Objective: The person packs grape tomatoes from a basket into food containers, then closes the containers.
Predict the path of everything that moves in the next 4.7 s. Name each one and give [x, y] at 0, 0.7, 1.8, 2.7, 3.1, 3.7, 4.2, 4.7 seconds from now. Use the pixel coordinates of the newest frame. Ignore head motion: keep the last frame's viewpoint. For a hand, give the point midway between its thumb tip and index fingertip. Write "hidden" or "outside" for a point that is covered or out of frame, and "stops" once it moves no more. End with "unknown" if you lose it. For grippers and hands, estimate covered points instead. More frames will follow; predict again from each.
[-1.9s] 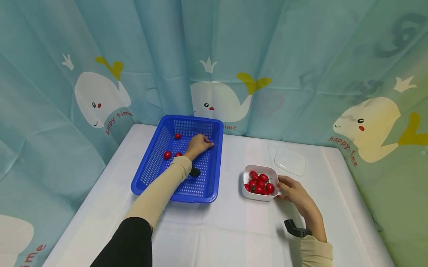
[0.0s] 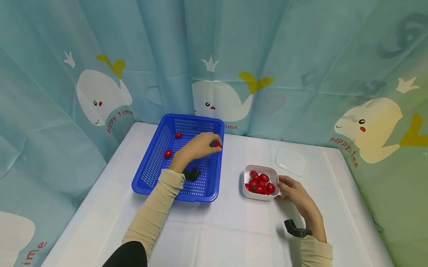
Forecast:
red grape tomato: [218, 146] [239, 158] [259, 178] hidden hidden hidden hidden [247, 178]
left hand: [221, 148] [242, 162] [263, 179] [260, 180] [260, 179] [263, 183] [260, 189] [237, 186]

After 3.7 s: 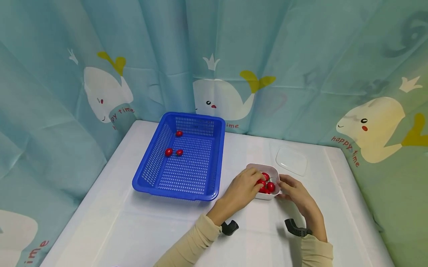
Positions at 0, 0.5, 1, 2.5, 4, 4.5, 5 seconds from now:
left hand: [264, 182] [260, 188] [237, 185] [182, 146] [171, 151] stops

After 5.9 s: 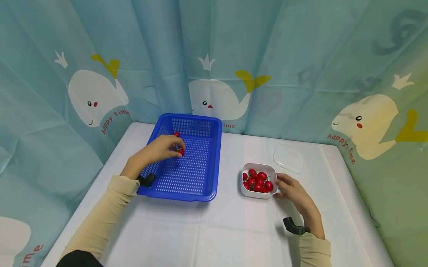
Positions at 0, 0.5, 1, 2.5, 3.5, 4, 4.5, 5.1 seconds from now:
red grape tomato: [181, 151] [195, 156] [207, 156] [255, 171] [261, 177] [261, 178] stops
left hand: [182, 155] [194, 157] [204, 156] [253, 170] [262, 179] [262, 179] [261, 179] [252, 173]

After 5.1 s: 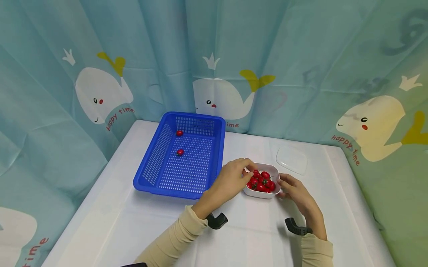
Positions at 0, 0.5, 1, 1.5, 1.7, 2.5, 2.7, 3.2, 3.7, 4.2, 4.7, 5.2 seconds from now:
red grape tomato: [180, 152] [180, 152] [180, 152] [180, 152] [180, 152] [181, 151] [182, 151] [183, 147] [190, 139] [207, 140] [227, 154] [248, 167]
left hand: [255, 172] [237, 157] [217, 147] [195, 143] [188, 145] [180, 152] [180, 153] [183, 148] [192, 139] [209, 142] [230, 154] [250, 168]

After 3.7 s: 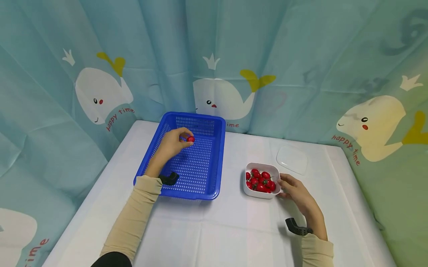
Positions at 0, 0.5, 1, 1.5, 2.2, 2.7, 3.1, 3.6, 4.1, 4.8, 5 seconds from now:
red grape tomato: [191, 139] [207, 140] [227, 155] [248, 167] [257, 177] [259, 179] [258, 179] hidden hidden [253, 181] [253, 181]
left hand: [192, 140] [210, 142] [230, 154] [251, 168] [263, 177] [263, 180] [262, 180] [261, 180] [263, 184] [246, 177] [239, 171]

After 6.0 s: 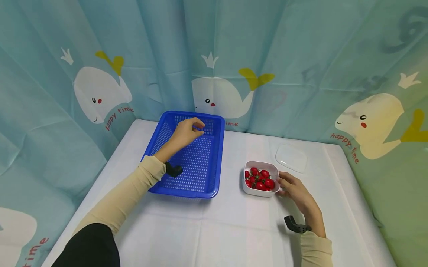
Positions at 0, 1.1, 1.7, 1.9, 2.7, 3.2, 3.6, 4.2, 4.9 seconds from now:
red grape tomato: hidden hidden [182, 135] [182, 135] [194, 134] [204, 135] [215, 141] [237, 155] [252, 173]
left hand: [203, 129] [183, 128] [181, 135] [181, 136] [197, 136] [207, 136] [217, 142] [240, 156] [256, 177]

